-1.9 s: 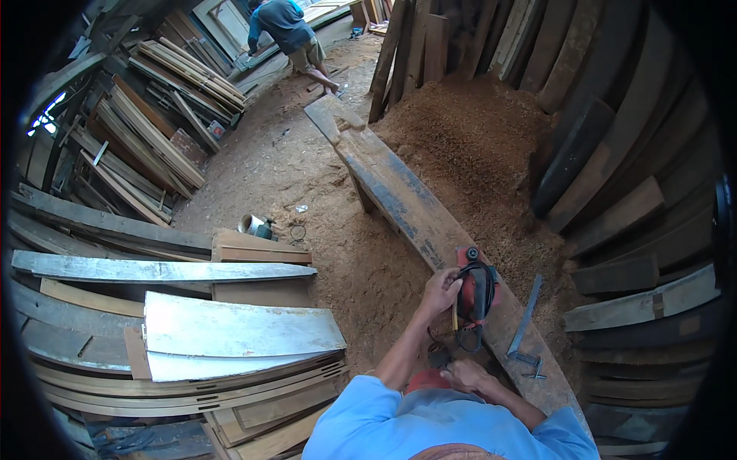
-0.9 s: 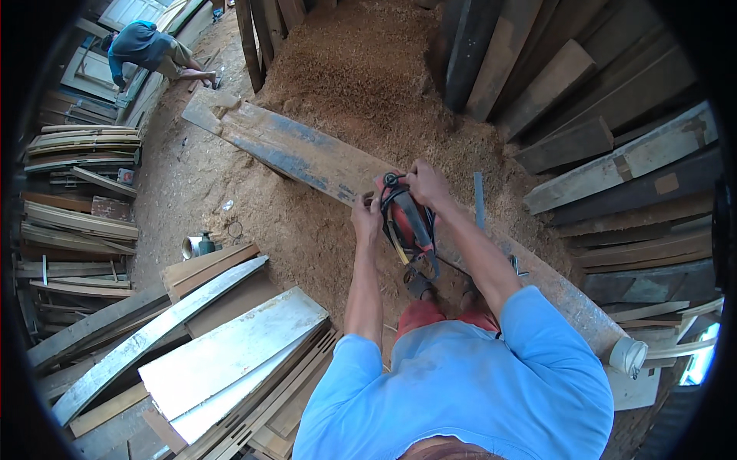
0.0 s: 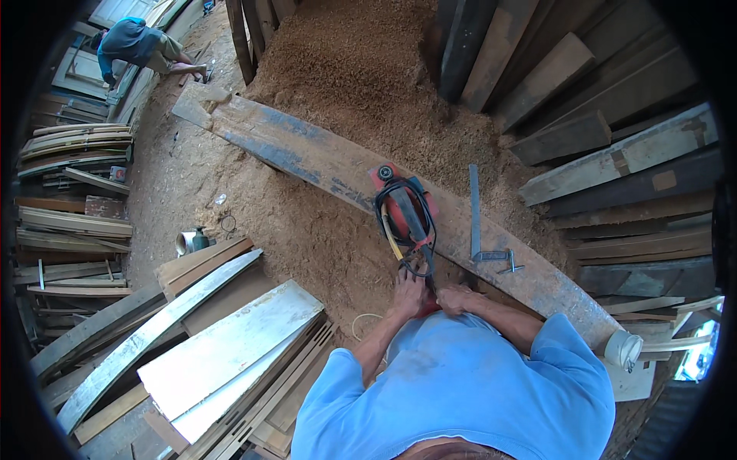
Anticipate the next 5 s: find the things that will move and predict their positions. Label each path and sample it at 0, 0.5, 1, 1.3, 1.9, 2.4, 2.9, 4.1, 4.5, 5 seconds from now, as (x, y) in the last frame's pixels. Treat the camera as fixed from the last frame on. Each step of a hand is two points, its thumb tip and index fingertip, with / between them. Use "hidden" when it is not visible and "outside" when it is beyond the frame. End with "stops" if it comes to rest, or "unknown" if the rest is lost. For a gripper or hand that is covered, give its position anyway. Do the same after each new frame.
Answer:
left hand: (427, 289)/(426, 267) (414, 285)/(414, 283) (378, 219)/(377, 220) (376, 212)/(373, 210) (368, 227)/(378, 237) (400, 255)/(411, 253) (361, 199)/(365, 195) (388, 209)/(381, 192) (387, 204)/(388, 187) (404, 197)/(392, 183)
right hand: (442, 303)/(447, 306) (451, 286)/(448, 277) (383, 171)/(387, 166) (410, 181)/(416, 183) (432, 211)/(433, 213) (427, 251)/(419, 253) (400, 165)/(395, 139) (404, 181)/(398, 169) (419, 197)/(399, 171) (417, 191)/(404, 177)

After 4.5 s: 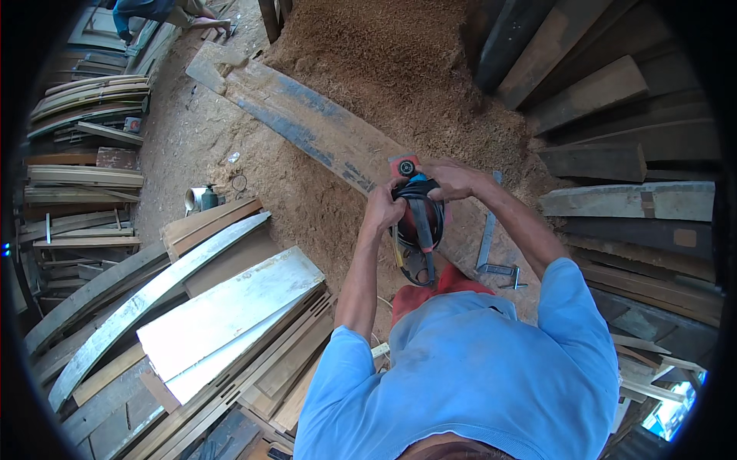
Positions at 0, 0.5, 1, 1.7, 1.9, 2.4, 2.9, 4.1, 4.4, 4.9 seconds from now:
left hand: (400, 200)/(404, 181) (419, 196)/(410, 178) (413, 183)/(408, 178) (412, 176)/(410, 165) (412, 175)/(411, 166) (397, 214)/(402, 180) (407, 182)/(405, 175) (424, 191)/(423, 180) (426, 183)/(420, 181) (407, 193)/(404, 170)
right hand: (435, 198)/(419, 165) (435, 191)/(424, 171) (432, 186)/(414, 168) (426, 179)/(426, 173) (427, 178)/(425, 169) (420, 183)/(412, 168) (431, 172)/(431, 161) (435, 191)/(440, 182) (439, 187)/(438, 187) (437, 187)/(430, 175)

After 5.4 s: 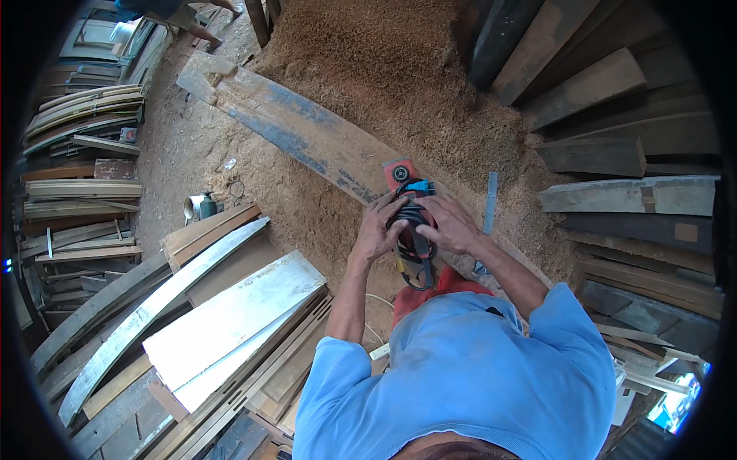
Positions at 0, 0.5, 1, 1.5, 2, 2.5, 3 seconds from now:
red electric planer with black cord: (413, 219) (413, 214) (414, 215) (423, 206) (418, 200) (419, 190) (383, 303)
left hand: (406, 224)/(406, 200) (408, 197)/(402, 182) (405, 187)/(379, 171) (383, 259)/(380, 256) (390, 331)/(393, 331) (469, 331)/(477, 326) (452, 337)/(460, 330)
right hand: (422, 229)/(420, 201) (420, 200)/(426, 184) (425, 188)/(439, 173) (415, 208)/(424, 200) (413, 189)/(415, 193) (407, 176)/(409, 180) (374, 306)/(374, 301)

